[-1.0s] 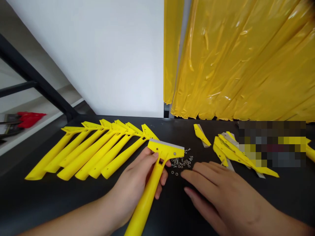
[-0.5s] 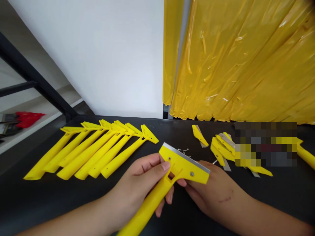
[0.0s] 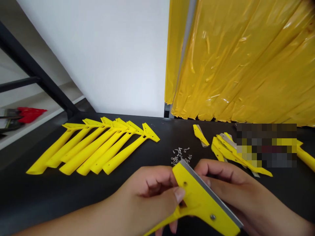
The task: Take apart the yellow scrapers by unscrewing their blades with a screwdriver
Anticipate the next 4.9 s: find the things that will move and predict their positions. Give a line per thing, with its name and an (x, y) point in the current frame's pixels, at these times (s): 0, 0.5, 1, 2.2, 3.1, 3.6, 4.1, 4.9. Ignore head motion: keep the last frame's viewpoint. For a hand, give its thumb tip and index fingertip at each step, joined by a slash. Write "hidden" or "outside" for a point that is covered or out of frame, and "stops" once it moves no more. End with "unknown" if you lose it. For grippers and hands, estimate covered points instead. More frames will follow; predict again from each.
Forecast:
yellow scraper with blade: (180, 210) (171, 196) (171, 196) (156, 169) (158, 169) (158, 164) (158, 163) (155, 170)
red-handled screwdriver: hidden hidden hidden (209, 157) (201, 153) (205, 154) (208, 150) (208, 151)
left hand: (196, 190)/(195, 202) (184, 174)/(183, 169) (186, 175)/(189, 169) (163, 144)/(161, 154) (165, 146)/(162, 156) (163, 144)/(161, 150) (163, 142)/(158, 151) (164, 146)/(162, 152)
right hand: (194, 176)/(193, 188) (201, 168)/(185, 171) (200, 173)/(181, 174) (210, 156)/(209, 152) (202, 150)/(200, 150) (206, 150)/(204, 150) (207, 144)/(203, 148) (209, 143)/(207, 146)

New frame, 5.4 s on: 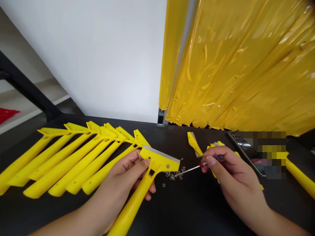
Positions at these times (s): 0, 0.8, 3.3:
yellow scraper with blade: (145, 185) (150, 188) (153, 205)
red-handled screwdriver: (205, 165) (214, 176) hidden
left hand: (156, 159)/(152, 165) (162, 164)/(158, 174) (166, 182)/(155, 193)
right hand: (207, 157)/(205, 158) (220, 175)/(217, 166) unknown

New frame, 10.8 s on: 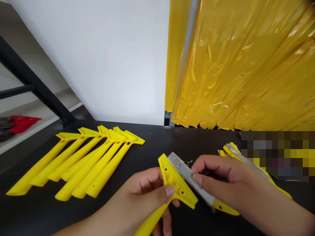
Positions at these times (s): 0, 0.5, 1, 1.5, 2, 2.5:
red-handled screwdriver: hidden hidden (210, 187) (264, 174) (246, 183) (223, 195)
yellow scraper handle: (160, 208) (164, 215) (159, 221) (155, 220) (152, 222) (152, 224)
yellow blade cover plate: (225, 207) (225, 207) (225, 207) (221, 205) (214, 204) (205, 203)
metal scraper blade: (191, 179) (182, 182) (179, 195) (176, 191) (176, 189) (177, 192)
left hand: (180, 184)/(179, 193) (188, 195)/(182, 201) (182, 188)/(176, 207) (177, 184)/(173, 205) (176, 182)/(172, 205) (176, 186)/(174, 205)
right hand: (189, 176)/(194, 187) (185, 182)/(193, 198) (200, 198)/(200, 196) (227, 204)/(210, 195) unknown

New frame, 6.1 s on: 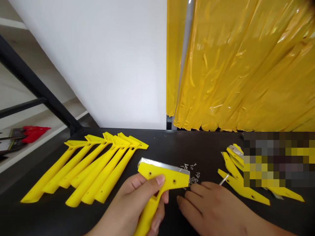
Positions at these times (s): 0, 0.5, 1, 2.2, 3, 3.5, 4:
red-handled screwdriver: (222, 182) hidden hidden hidden (215, 178) (221, 183) (223, 183)
yellow scraper handle: (152, 206) (152, 210) (161, 218) (144, 201) (147, 203) stops
yellow blade cover plate: (163, 177) (164, 179) (171, 190) (155, 168) (159, 171) stops
metal scraper blade: (165, 166) (166, 168) (172, 177) (155, 159) (161, 162) stops
left hand: (161, 174)/(167, 203) (164, 174)/(169, 206) (175, 183)/(174, 218) (155, 166)/(157, 193) (161, 169)/(160, 198) (160, 168)/(160, 196) (160, 168)/(162, 196)
right hand: (186, 209)/(179, 204) (195, 199)/(187, 203) (186, 180)/(196, 200) unknown

